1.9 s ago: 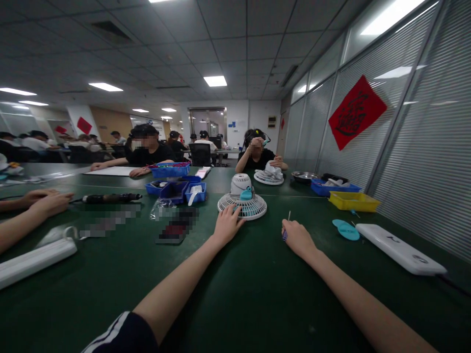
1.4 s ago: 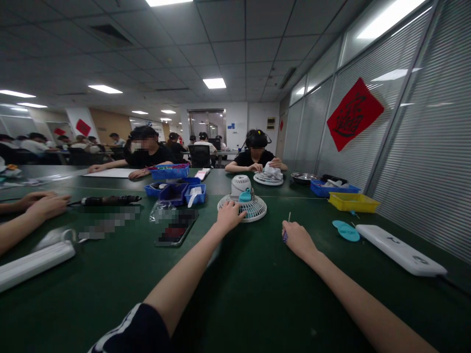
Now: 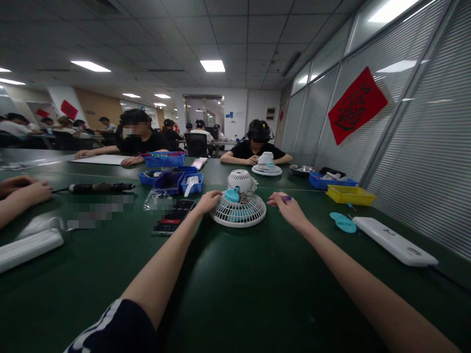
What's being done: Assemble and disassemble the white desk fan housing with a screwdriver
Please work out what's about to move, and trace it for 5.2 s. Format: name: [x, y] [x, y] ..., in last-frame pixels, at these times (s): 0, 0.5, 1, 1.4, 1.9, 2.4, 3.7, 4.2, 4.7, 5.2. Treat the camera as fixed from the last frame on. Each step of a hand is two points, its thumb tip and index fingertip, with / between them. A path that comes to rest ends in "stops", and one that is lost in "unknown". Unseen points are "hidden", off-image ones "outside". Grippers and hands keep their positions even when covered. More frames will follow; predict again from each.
white desk fan with teal blades: [239, 201] [238, 201] [238, 202] [245, 206] [273, 221] [277, 222] [277, 247] stops
purple-handled screwdriver: [284, 199] [273, 190] [264, 195] [277, 192] [301, 199] [315, 191] [296, 196] stops
left hand: [218, 197]/[223, 196] [213, 193]/[217, 193] [212, 190]/[217, 193] [214, 191]/[219, 194] [238, 201]/[243, 204] [254, 202]/[259, 200] [272, 204]/[264, 206] [268, 207]/[265, 207] [271, 207]/[271, 205] [269, 206]/[270, 205]
right hand: [274, 193]/[270, 201] [263, 187]/[256, 198] [261, 192]/[257, 203] [272, 193]/[266, 204] [295, 203]/[296, 219] [301, 191]/[300, 201] [288, 201]/[284, 205] [277, 206]/[277, 210] [278, 206]/[276, 207] [286, 202]/[287, 207]

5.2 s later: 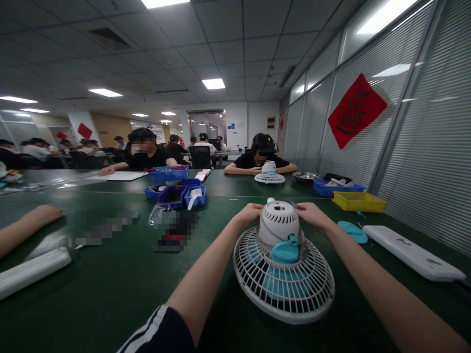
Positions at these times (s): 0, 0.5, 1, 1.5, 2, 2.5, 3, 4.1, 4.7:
purple-handled screwdriver: [298, 207] [311, 220] [306, 220] [305, 226] [305, 226] [307, 230] [308, 230] [311, 209] [315, 186]
small white curved plastic clip: hidden [250, 213] [248, 217] [248, 216] [241, 210] [248, 216] [248, 216] [250, 204] hidden
left hand: [271, 217]/[272, 216] [252, 221]/[249, 222] [247, 224]/[247, 225] [248, 224]/[249, 226] [239, 218]/[241, 217] [246, 226]/[248, 226] [247, 226]/[248, 226] [251, 203]/[251, 205] [250, 201]/[254, 202]
right hand: [289, 212]/[290, 217] [301, 222]/[312, 232] [295, 222]/[302, 231] [299, 227]/[295, 228] [300, 228]/[299, 228] [301, 230]/[304, 234] [301, 230]/[304, 235] [304, 210]/[302, 215] [306, 187]/[299, 188]

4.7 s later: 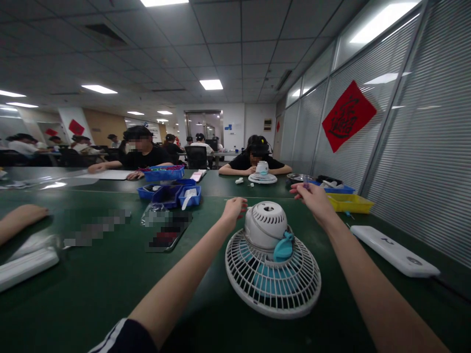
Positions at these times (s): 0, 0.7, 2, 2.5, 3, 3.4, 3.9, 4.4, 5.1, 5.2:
white desk fan with teal blades: [271, 259] [274, 259] [274, 250] stops
purple-handled screwdriver: [305, 187] [303, 170] [293, 177] [286, 177] [285, 175] [282, 175] stops
left hand: [244, 201]/[248, 202] [246, 212]/[247, 207] [287, 233]/[259, 204] stops
right hand: [297, 187]/[291, 189] [289, 166]/[289, 185] [283, 178]/[282, 187] [278, 179]/[278, 188] stops

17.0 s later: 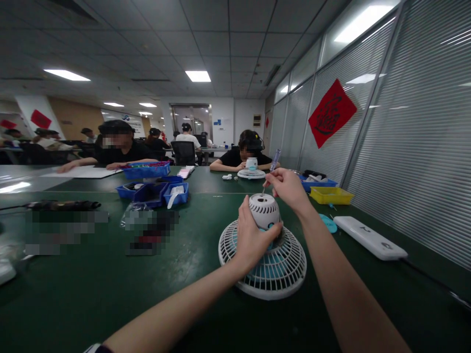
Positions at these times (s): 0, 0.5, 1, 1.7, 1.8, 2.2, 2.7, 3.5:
left hand: [277, 224]/[248, 196] [276, 224]/[249, 197] [277, 224]/[250, 197] [276, 225]/[249, 197] [277, 225]/[249, 196] [277, 226]/[248, 197] [277, 226]/[249, 197] [262, 202]/[251, 191]

